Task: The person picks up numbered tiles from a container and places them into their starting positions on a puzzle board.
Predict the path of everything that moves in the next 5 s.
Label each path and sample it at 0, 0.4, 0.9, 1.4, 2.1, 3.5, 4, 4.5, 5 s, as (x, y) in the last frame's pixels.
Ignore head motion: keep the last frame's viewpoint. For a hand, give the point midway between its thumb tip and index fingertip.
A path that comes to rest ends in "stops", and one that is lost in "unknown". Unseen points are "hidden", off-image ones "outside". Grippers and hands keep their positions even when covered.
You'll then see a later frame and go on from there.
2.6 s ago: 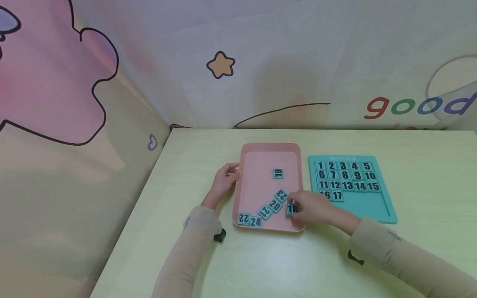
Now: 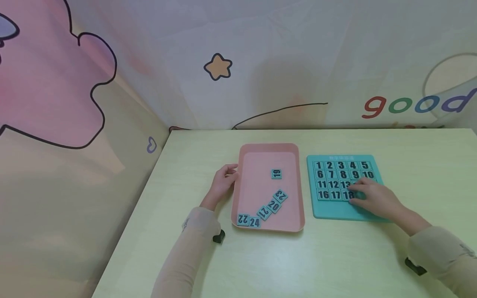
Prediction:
teal number tile 19: (277, 174) (277, 174) (277, 174) (277, 174) (277, 174) (278, 173) (298, 174) (332, 177) (352, 189)
right hand: (344, 192) (344, 193) (333, 184) (301, 175) (279, 167) (279, 172) (297, 176) (330, 176) (349, 186)

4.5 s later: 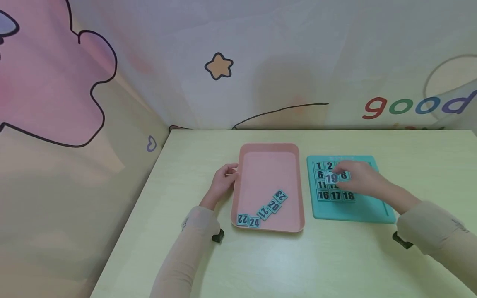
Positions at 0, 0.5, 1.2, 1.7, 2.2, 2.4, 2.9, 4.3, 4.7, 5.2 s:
teal number tile 19: (332, 178) (352, 189) (363, 198) stops
teal number tile 20: (273, 206) (273, 206) (273, 206) (273, 206) (273, 206) (273, 206) (273, 206) (273, 205) (276, 202) (302, 194)
right hand: (330, 177) (349, 187) (360, 195) (355, 194) (331, 185) (318, 184) (291, 194) (274, 201) (277, 199) (301, 193)

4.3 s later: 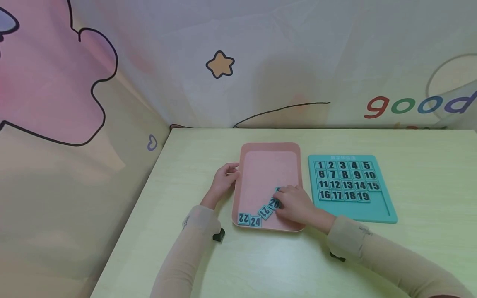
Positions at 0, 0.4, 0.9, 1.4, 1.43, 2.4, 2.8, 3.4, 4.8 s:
teal number tile 20: (274, 204) (277, 201) (304, 193) (339, 193) (342, 193) (379, 197) stops
right hand: (275, 201) (278, 198) (302, 192) (337, 191) (339, 191) (373, 195) (372, 196) (370, 195) (310, 191)

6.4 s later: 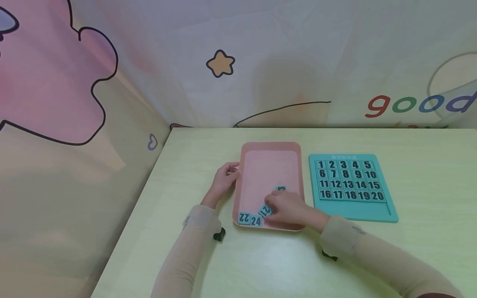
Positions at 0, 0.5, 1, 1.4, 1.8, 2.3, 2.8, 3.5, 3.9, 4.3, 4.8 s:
teal number tile 21: (265, 211) (265, 210) (269, 208) (270, 207) (270, 208) (285, 200) (315, 191) (326, 203) stops
right hand: (267, 210) (268, 206) (269, 198) (269, 204) (272, 205) (286, 198) (313, 189) (325, 200) (325, 202) (323, 202) (314, 197)

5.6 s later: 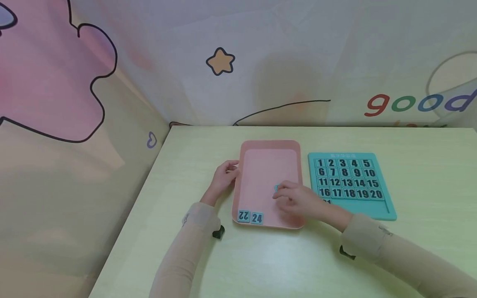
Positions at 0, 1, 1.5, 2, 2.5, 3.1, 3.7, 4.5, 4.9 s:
teal number tile 22: (244, 216) (244, 217) (246, 218) (252, 214) (254, 213) (261, 209) (259, 211) (258, 211) (265, 204)
right hand: (276, 199) (247, 213) (247, 215) (254, 210) (253, 210) (256, 205) (257, 206) (258, 209) (266, 204)

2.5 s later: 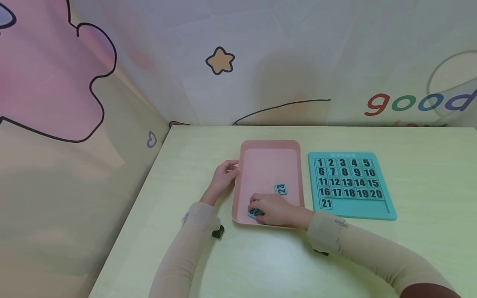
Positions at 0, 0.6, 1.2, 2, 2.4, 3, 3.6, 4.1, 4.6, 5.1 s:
teal number tile 22: (254, 213) (261, 209) (259, 210) (257, 211) (265, 204) (294, 192) (330, 193) (340, 201) stops
right hand: (253, 210) (256, 205) (257, 206) (258, 209) (266, 203) (293, 190) (327, 191) (336, 199) stops

